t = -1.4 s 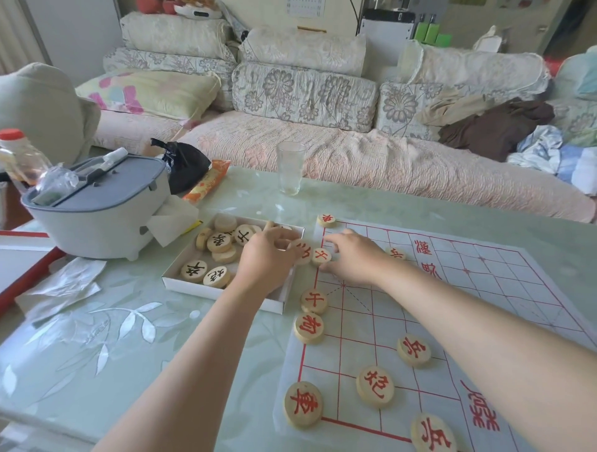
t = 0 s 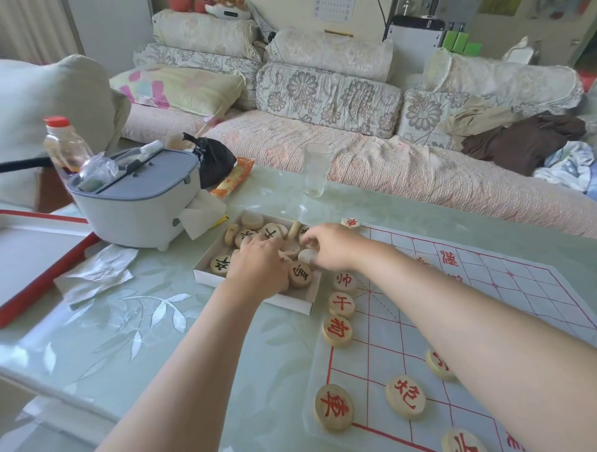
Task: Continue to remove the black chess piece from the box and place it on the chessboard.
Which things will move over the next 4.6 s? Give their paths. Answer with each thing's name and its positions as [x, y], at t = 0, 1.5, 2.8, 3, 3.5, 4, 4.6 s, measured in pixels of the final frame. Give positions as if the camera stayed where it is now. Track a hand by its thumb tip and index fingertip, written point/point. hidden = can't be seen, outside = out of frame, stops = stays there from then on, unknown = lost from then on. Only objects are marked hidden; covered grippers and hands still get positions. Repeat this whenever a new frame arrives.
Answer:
wooden disc with red 相: hidden [280, 259] [348, 245] stops
wooden disc with black 炮: hidden [259, 249] [329, 245] [359, 250] [478, 312] outside outside
left hand: [287, 256]/[285, 243] [266, 253]/[253, 230] [336, 253]/[329, 229] [369, 265]/[368, 236] [498, 326]/[494, 305] outside outside
right hand: [307, 255]/[299, 243] [286, 264]/[269, 250] [372, 243]/[343, 226] [378, 243]/[357, 239] [495, 323]/[482, 298] outside outside

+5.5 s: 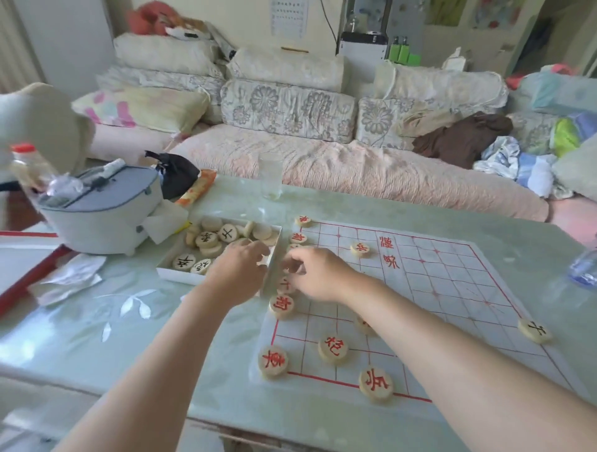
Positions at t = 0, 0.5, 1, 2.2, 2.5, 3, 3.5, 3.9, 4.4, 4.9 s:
wooden disc with black 馬: [255, 267] [252, 266] [280, 258] [494, 322] [494, 322] [494, 322] [508, 323] [595, 378] outside hidden
wooden disc with black 卒: [227, 269] [229, 268] [257, 263] [447, 294] [447, 288] [440, 288] stops
left hand: [264, 262]/[268, 252] [231, 265]/[230, 257] [257, 248]/[258, 239] [459, 286]/[446, 281] [446, 278]/[437, 280] [445, 291]/[445, 283] [485, 341]/[470, 324] [547, 389]/[526, 351] [553, 399]/[533, 360] [390, 294]/[384, 284]
right hand: [289, 274]/[281, 268] [252, 270]/[245, 257] [272, 270]/[270, 245] [467, 311]/[458, 279] [449, 294]/[451, 283] [455, 287]/[454, 276] [498, 328]/[486, 315] [582, 386]/[562, 360] [578, 379]/[570, 359] [424, 294]/[416, 293]

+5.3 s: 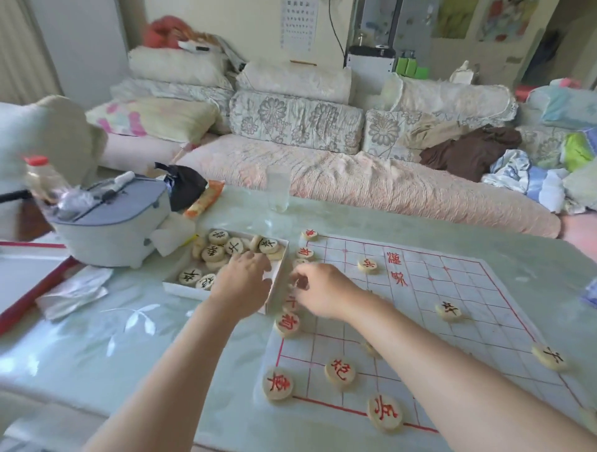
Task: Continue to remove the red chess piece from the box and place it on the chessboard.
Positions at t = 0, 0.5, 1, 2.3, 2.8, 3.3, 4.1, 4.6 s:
wooden disc with red 馬: [231, 286] [228, 285] [256, 269] [283, 348] [279, 353] stops
wooden disc with black 炮: [207, 281] [217, 283] [228, 284] [272, 298] [304, 293] [415, 291] [466, 272] [454, 266]
left hand: [270, 273]/[268, 266] [205, 274]/[211, 267] [222, 273]/[224, 274] [266, 288]/[276, 282] [297, 287]/[302, 281] [401, 285]/[397, 277] [457, 316]/[465, 313] [459, 315]/[467, 294]
right hand: [293, 289]/[288, 283] [234, 288]/[222, 270] [249, 282]/[249, 255] [290, 354]/[264, 331] [318, 317]/[313, 291] [403, 301]/[402, 279] [461, 277]/[462, 272] [450, 265]/[457, 250]

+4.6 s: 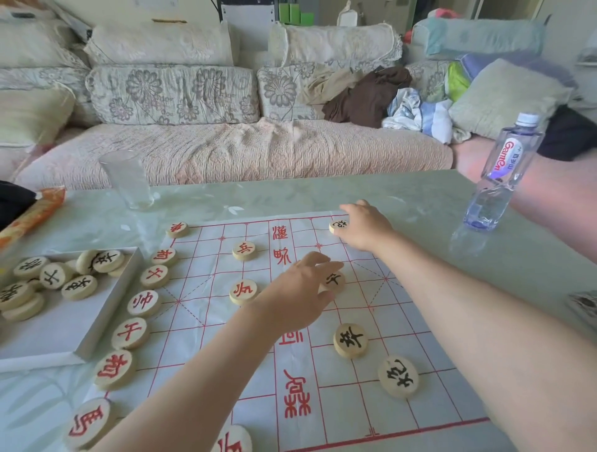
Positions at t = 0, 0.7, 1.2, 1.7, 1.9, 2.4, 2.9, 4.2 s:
wooden disc with black 卒: hidden hidden [91, 264] [62, 282] [46, 288] outside hidden [338, 259]
wooden disc with black 車: [79, 287] [79, 287] [79, 287] [79, 287] [77, 288] [71, 290] [103, 272] [389, 236]
left hand: [335, 286]/[343, 258] [94, 291]/[101, 274] [45, 329]/[51, 300] [56, 325]/[42, 271] [57, 314]/[58, 277] outside/[5, 306] [31, 285]/[52, 280] [346, 269]/[340, 243]
right hand: [333, 226]/[342, 207] [124, 262]/[112, 259] [85, 271]/[101, 250] [43, 303]/[70, 273] [17, 313]/[49, 276] [47, 305]/[55, 287] [74, 288]/[89, 250] [384, 240]/[391, 228]

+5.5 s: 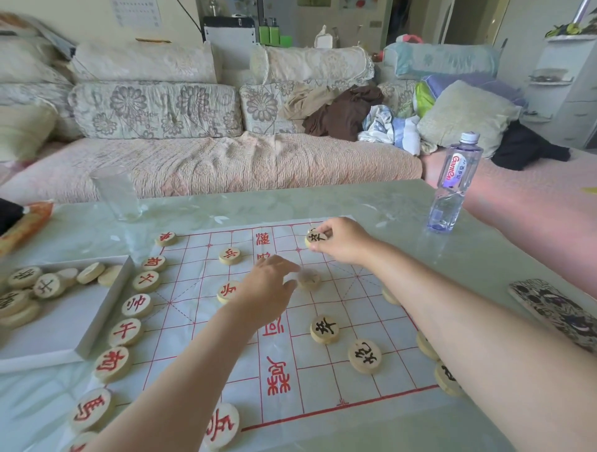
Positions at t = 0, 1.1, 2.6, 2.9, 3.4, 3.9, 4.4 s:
wooden disc with black 卒: [316, 238] [300, 248] stops
wooden disc with black 象: [9, 303] [9, 303] outside [6, 299] [53, 278] [250, 263] [404, 288]
wooden disc with black 士: [49, 285] [49, 285] outside outside outside [217, 260] [359, 299]
left hand: [294, 276]/[299, 262] [135, 281]/[145, 273] outside outside outside/[3, 276] [209, 253]/[223, 241] [350, 291]/[361, 286]
right hand: [308, 246]/[315, 235] [168, 276]/[168, 266] outside outside/[25, 282] [52, 289]/[54, 285] [239, 268]/[248, 257] [396, 301]/[398, 286]

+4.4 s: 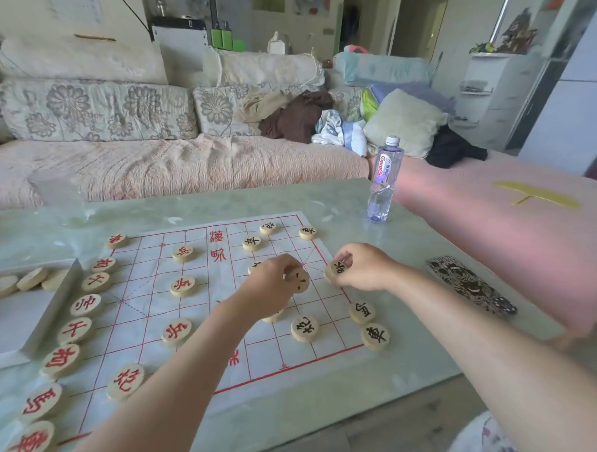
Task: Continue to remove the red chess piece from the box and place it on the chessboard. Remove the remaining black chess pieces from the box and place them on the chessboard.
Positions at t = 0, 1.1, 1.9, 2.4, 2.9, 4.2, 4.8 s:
wooden disc with black 象: [337, 268] hidden [338, 291] [338, 291] [338, 291] hidden hidden
wooden disc with black 士: [298, 280] [300, 268] [314, 242] stops
left hand: [291, 274]/[301, 269] [298, 262]/[291, 261] [266, 262]/[269, 250] [245, 258]/[244, 241] [87, 292]/[89, 281] outside outside
right hand: [331, 280]/[333, 267] [292, 285]/[291, 259] [305, 249]/[315, 249] [276, 244]/[275, 231] [133, 279]/[130, 267] [13, 294]/[17, 292] [6, 319]/[16, 294]

